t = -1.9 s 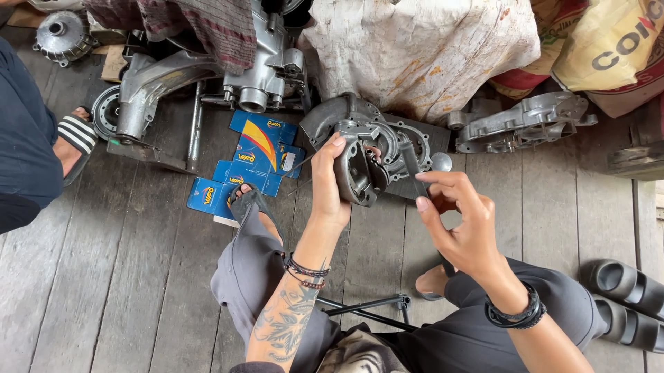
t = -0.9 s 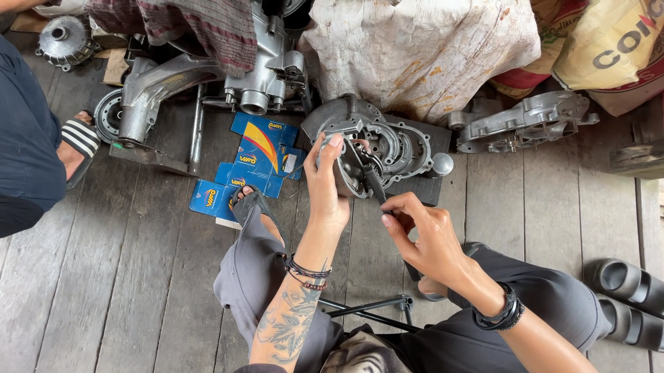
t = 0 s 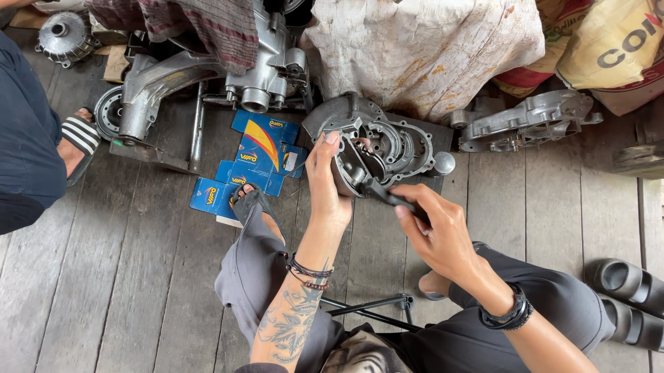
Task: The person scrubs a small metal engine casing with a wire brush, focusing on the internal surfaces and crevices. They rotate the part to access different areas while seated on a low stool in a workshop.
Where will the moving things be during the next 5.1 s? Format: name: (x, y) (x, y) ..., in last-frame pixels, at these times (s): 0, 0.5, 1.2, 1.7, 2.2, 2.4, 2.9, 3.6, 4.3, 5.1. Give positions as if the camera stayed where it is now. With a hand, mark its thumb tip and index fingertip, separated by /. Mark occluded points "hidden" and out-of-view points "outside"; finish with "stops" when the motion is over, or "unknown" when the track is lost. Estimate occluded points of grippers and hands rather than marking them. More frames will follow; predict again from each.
small grey metal engine casing: (353, 164) (353, 166) (348, 166) (348, 166) (342, 163) (341, 164) (339, 166) (346, 167) (345, 166) (358, 169)
left hand: (338, 135)/(352, 136) (330, 139)/(346, 139) (326, 139)/(343, 139) (327, 139)/(343, 138) (319, 136)/(337, 133) (317, 138)/(333, 131) (313, 139)/(333, 130) (324, 140)/(342, 134) (325, 138)/(342, 130) (351, 151)/(352, 149)
right hand: (404, 206)/(394, 195) (392, 208)/(388, 205) (397, 199)/(392, 196) (391, 207)/(387, 204) (390, 208)/(385, 207) (390, 207)/(387, 206) (394, 210)/(389, 210) (394, 206)/(388, 204) (393, 202)/(388, 199) (397, 201)/(390, 199)

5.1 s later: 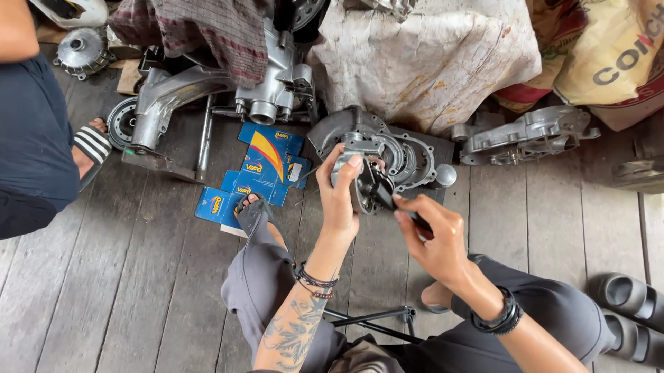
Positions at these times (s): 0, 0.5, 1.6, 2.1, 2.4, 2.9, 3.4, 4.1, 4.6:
small grey metal engine casing: (362, 178) (363, 176) (365, 178) (364, 178) (373, 181) (381, 187) (382, 189) (370, 181) (367, 181)
black-handled wire brush: (413, 217) (412, 215) (410, 223) (412, 220) (420, 213) (407, 216) (401, 223) (398, 230) (396, 229)
left hand: (356, 161)/(356, 159) (379, 161)/(374, 159) (367, 162)/(365, 167) (368, 159)/(365, 163) (390, 165)/(382, 162) (401, 160)/(391, 157) (388, 162)/(389, 170) (374, 159)/(372, 159) (372, 156)/(375, 160)
right hand: (400, 209)/(393, 207) (400, 206)/(396, 206) (395, 215)/(391, 214) (396, 214)/(393, 214) (409, 205)/(404, 204) (404, 209)/(401, 204) (398, 217)/(400, 209) (386, 229)/(389, 222) (385, 231)/(388, 223)

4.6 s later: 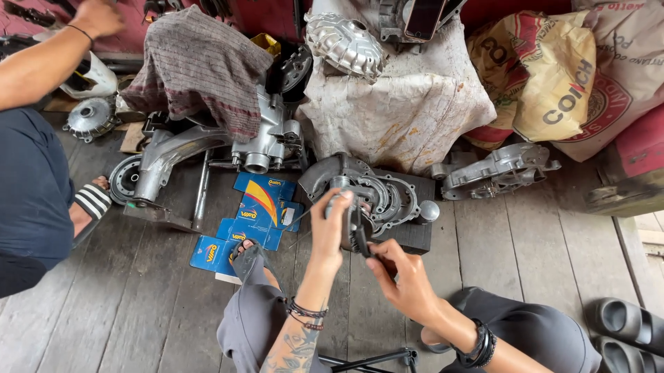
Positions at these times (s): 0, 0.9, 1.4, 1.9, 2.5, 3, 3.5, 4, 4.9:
small grey metal engine casing: (350, 218) (360, 221) (354, 219) (354, 221) (361, 228) (353, 220) (350, 219) (357, 223) (399, 273)
black-handled wire brush: (380, 260) (389, 254) (387, 256) (388, 262) (390, 254) (381, 255) (380, 258) (393, 262) (466, 251)
left hand: (352, 195)/(355, 199) (362, 197)/(366, 199) (357, 194)/(360, 201) (361, 201)/(361, 206) (371, 198)/(376, 204) (364, 190)/(360, 190) (357, 189)/(359, 191) (355, 192)/(358, 200) (415, 241)/(432, 251)
right hand: (369, 262)/(372, 256) (376, 253)/(378, 248) (374, 255)/(375, 252) (378, 254)/(375, 251) (380, 250)/(379, 244) (372, 256)/(371, 248) (370, 254)/(371, 249) (376, 256)/(375, 250) (422, 264)/(422, 269)

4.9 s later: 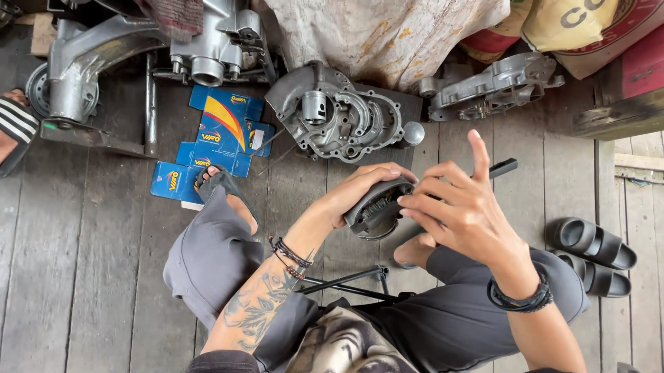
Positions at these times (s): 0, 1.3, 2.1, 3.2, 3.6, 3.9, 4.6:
small grey metal engine casing: (378, 207) (374, 204) (377, 191) (362, 158) (362, 160) (367, 164) (366, 165)
black-handled wire brush: (459, 184) (473, 176) (445, 201) (406, 208) stops
left hand: (399, 172)/(417, 182) (390, 171)/(410, 177) (380, 158)/(402, 153) (354, 142)/(364, 111) (358, 141)/(372, 113) (364, 146)/(376, 118) (366, 149)/(376, 122)
right hand: (405, 200)/(405, 205) (413, 186)/(424, 194) (415, 200)/(416, 201) (396, 201)/(397, 198) (396, 198)/(395, 195) (393, 202)/(392, 200) (393, 201)/(392, 200)

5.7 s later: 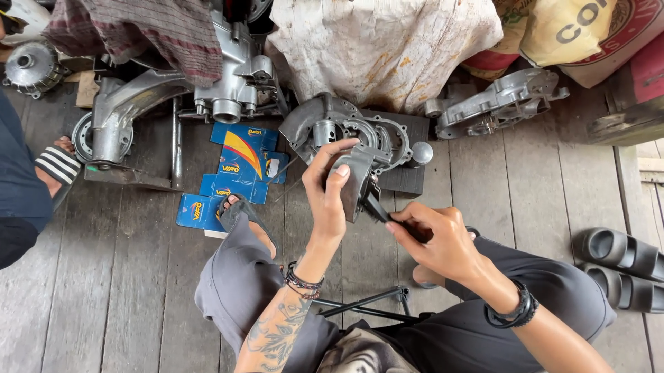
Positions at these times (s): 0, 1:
black-handled wire brush: (409, 229) (399, 240)
right hand: (398, 224)/(397, 223) (389, 235)/(387, 233)

